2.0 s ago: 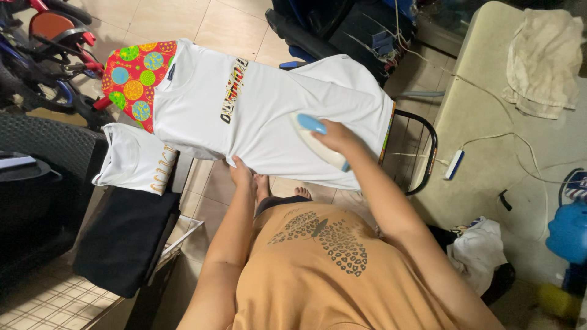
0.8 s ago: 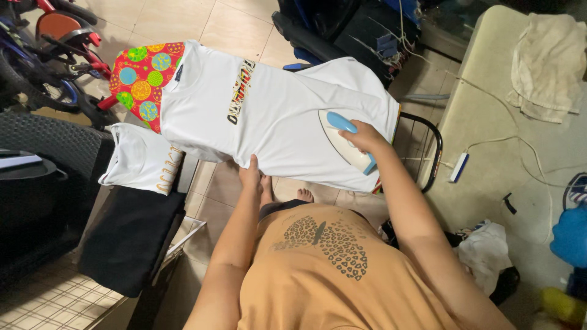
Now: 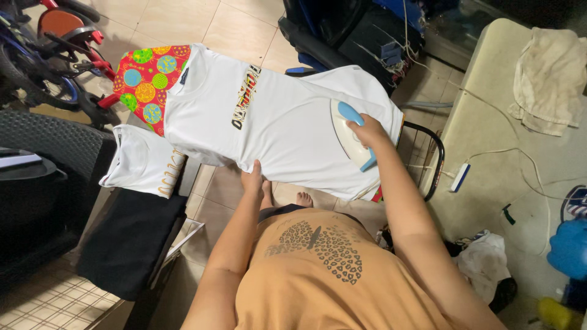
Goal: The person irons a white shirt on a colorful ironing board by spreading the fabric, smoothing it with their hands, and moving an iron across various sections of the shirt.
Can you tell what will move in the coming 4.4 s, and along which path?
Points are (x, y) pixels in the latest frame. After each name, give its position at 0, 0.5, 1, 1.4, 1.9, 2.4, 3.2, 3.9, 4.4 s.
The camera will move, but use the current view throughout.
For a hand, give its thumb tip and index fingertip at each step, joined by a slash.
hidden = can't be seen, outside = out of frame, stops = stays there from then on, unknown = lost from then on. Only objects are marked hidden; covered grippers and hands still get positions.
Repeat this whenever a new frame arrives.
blue and white iron: (353, 135) (296, 143) (334, 130) (349, 145) (378, 139) (378, 164) (354, 171) (357, 165) (353, 162)
white T-shirt with black and colorful lettering: (283, 124) (280, 124) (284, 127) (282, 127) (276, 126) (269, 119) (267, 132) (271, 124) (271, 115)
left hand: (257, 161)/(251, 159) (257, 161)/(252, 160) (257, 162)/(252, 161) (256, 162)/(250, 159) (233, 161)/(239, 158) (251, 164)/(248, 162) (281, 129)/(273, 124) (302, 88)/(296, 81) (337, 92)/(330, 86)
right hand: (347, 123)/(352, 123) (290, 141)/(296, 133) (324, 119)/(330, 119) (344, 135)/(352, 131) (379, 129)/(381, 130) (382, 156)/(384, 156) (357, 161)/(360, 162) (358, 158)/(359, 160) (353, 157)/(354, 162)

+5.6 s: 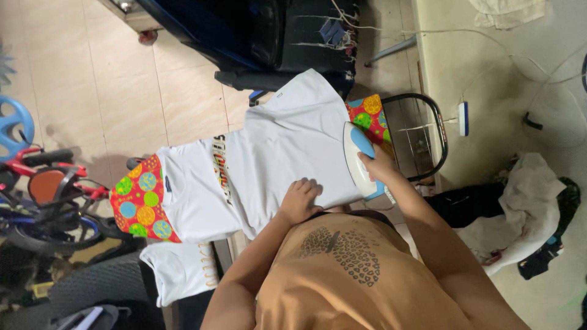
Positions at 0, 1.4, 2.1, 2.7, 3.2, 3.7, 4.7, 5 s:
blue and white iron: (362, 161) (388, 157) (454, 169) (432, 166) (340, 146) (326, 141) (336, 162) (299, 170)
white T-shirt with black and colorful lettering: (261, 174) (276, 177) (297, 169) (317, 163) (284, 174) stops
left hand: (319, 209)/(320, 190) (350, 206)/(343, 191) (360, 110)/(350, 104) (350, 158)/(345, 144) (291, 194)/(267, 188) (299, 196)/(265, 189) (304, 197)/(265, 188) (304, 197)/(264, 189)
right hand: (358, 154)/(363, 152) (385, 149)/(387, 147) (455, 165)/(455, 168) (430, 163)/(433, 164) (329, 145)/(330, 134) (316, 138)/(318, 130) (328, 163)/(327, 151) (291, 174)/(291, 161)

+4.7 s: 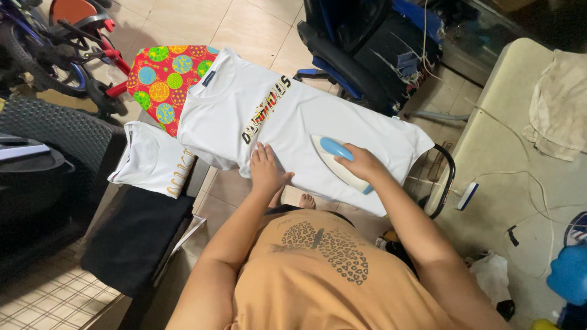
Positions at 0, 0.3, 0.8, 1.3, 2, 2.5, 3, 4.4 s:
blue and white iron: (341, 163) (309, 149) (307, 158) (322, 133) (370, 140) (328, 162) (337, 161) (440, 195)
left hand: (292, 175)/(265, 144) (292, 176)/(263, 145) (292, 177)/(263, 146) (290, 177)/(261, 145) (290, 173)/(266, 143) (279, 167)/(275, 141) (281, 171)/(282, 149) (254, 150)/(247, 137)
right hand: (335, 158)/(340, 149) (298, 146)/(304, 136) (299, 155)/(305, 144) (315, 121)/(324, 113) (368, 127)/(374, 128) (317, 151)/(327, 140) (323, 150)/(334, 142) (409, 174)/(427, 166)

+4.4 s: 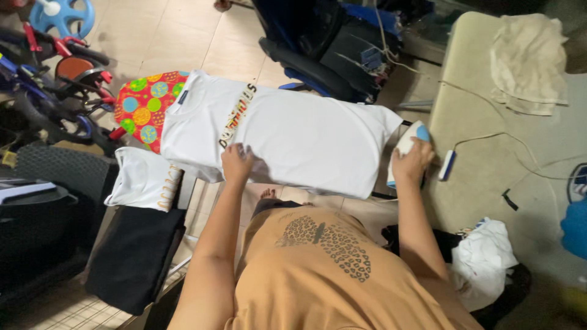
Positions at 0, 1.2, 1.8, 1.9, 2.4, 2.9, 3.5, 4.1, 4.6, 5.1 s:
blue and white iron: (410, 153) (409, 169) (409, 169) (409, 169) (409, 169) (409, 169) (409, 169) (409, 169) (417, 164) (388, 152)
white T-shirt with black and colorful lettering: (278, 135) (243, 128) (228, 133) (229, 134) (227, 127) (233, 123) (257, 126) stops
left hand: (248, 156)/(240, 145) (180, 88)/(177, 92) (163, 106)/(155, 106) (158, 107)/(150, 107) (171, 137)/(148, 133) (167, 137)/(169, 136) (171, 145)/(161, 138) (244, 152)/(238, 135) (287, 164)/(282, 146) (305, 175)/(284, 148)
right hand: (395, 151)/(411, 140) (345, 152)/(355, 147) (341, 114)/(347, 115) (347, 111)/(354, 116) (320, 162)/(325, 159) (322, 179)/(322, 179) (352, 203)/(360, 206) (287, 152)/(292, 133) (396, 155)/(415, 140) (389, 148)/(393, 146)

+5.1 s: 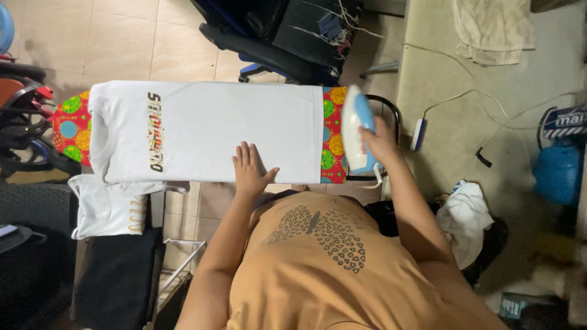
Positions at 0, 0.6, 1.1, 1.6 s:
blue and white iron: (359, 131) (291, 129) (306, 117) (321, 114)
right hand: (359, 128)/(363, 124) (285, 121)/(293, 112) (300, 107)/(311, 98) (320, 101)/(332, 97)

